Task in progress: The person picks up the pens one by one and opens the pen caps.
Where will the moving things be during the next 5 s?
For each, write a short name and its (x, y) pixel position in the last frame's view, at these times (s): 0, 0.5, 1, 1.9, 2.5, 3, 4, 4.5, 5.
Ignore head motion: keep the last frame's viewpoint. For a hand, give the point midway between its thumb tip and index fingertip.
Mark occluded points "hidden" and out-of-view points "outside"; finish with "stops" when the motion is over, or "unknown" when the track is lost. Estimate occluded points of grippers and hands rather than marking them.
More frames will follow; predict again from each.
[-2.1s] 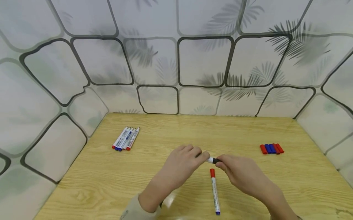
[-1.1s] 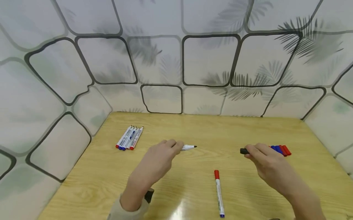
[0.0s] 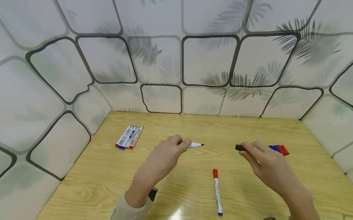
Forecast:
white marker with black tip: (192, 145) (191, 144) (186, 140) (177, 133) (167, 127) (160, 127) (150, 127) (147, 132) (145, 129)
left hand: (186, 148) (187, 145) (185, 142) (178, 135) (170, 130) (162, 127) (151, 126) (148, 131) (143, 130)

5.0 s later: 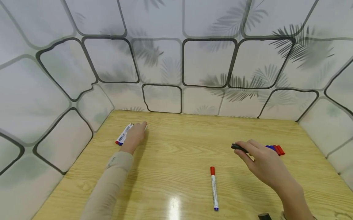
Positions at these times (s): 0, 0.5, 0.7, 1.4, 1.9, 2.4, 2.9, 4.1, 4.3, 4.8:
white marker with black tip: (146, 128) (145, 127) (144, 127) (144, 128) (145, 129) (145, 130) (145, 130) (140, 135) stops
black marker cap: (238, 147) (238, 147) (239, 147) (242, 147) (247, 144) (251, 143) (257, 140) (267, 135) (275, 131) (278, 131)
left hand: (144, 129) (142, 127) (141, 126) (141, 128) (142, 130) (143, 130) (145, 129) (164, 123) (163, 122) (157, 119)
right hand: (233, 150) (233, 150) (233, 150) (238, 149) (246, 148) (250, 145) (255, 142) (265, 136) (273, 133) (282, 131)

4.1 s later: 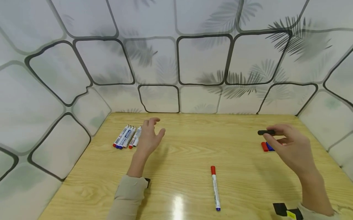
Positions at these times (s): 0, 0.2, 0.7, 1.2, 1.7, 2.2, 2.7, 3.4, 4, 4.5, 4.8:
black marker cap: (266, 132) (274, 128) (277, 127) (281, 128) (285, 131) (285, 137) (284, 143) (282, 145) stops
left hand: (161, 124) (160, 123) (154, 120) (152, 118) (151, 118) (150, 118) (150, 118) (150, 119) (154, 121) (171, 130) (183, 139)
right hand: (265, 133) (272, 129) (282, 127) (285, 126) (285, 127) (286, 136) (286, 142) (285, 142) (289, 142) (295, 132) (283, 130)

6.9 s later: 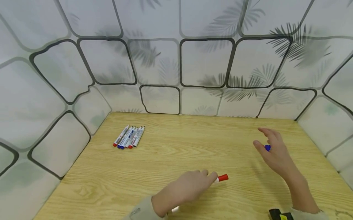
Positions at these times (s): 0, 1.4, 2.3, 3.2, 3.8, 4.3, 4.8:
white marker with blue end: (216, 180) (208, 161) (206, 160) (204, 165) (206, 163) (212, 164) (185, 147)
red marker cap: (223, 178) (219, 161) (215, 162) (215, 165) (213, 164) (216, 164) (259, 136)
left hand: (207, 184) (203, 162) (199, 160) (200, 168) (201, 163) (203, 167) (181, 153)
right hand: (256, 135) (215, 162) (211, 164) (214, 166) (209, 164) (215, 165) (256, 138)

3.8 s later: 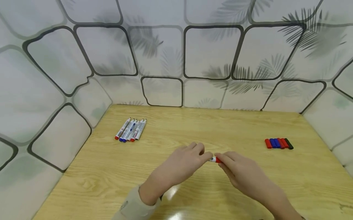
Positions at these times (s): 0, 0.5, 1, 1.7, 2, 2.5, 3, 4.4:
white marker with blue end: (212, 159) (218, 161) (190, 143) (184, 132) (181, 127) (163, 119) (148, 118) (143, 122)
red marker cap: (218, 160) (222, 161) (269, 133) (250, 139) (249, 139) (250, 139) (248, 140) (257, 140)
left hand: (206, 159) (208, 163) (186, 149) (183, 137) (180, 133) (165, 121) (150, 119) (144, 127)
right hand: (214, 160) (222, 161) (265, 134) (244, 138) (244, 140) (245, 141) (243, 141) (253, 143)

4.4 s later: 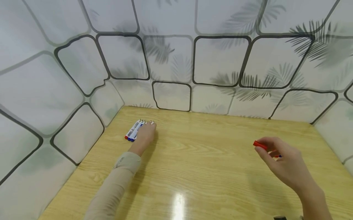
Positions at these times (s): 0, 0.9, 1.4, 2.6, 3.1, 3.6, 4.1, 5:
white marker with blue end: (152, 123) (153, 127) (150, 131) hidden hidden hidden hidden hidden
red marker cap: (260, 145) (262, 146) (264, 146) (269, 139) (273, 140) (282, 132) (290, 135) (273, 147)
left hand: (152, 129) (151, 128) (155, 124) (163, 118) (171, 120) (172, 121) (173, 121) (170, 119)
right hand: (256, 148) (258, 148) (258, 146) (266, 138) (273, 143) (283, 134) (289, 134) (273, 148)

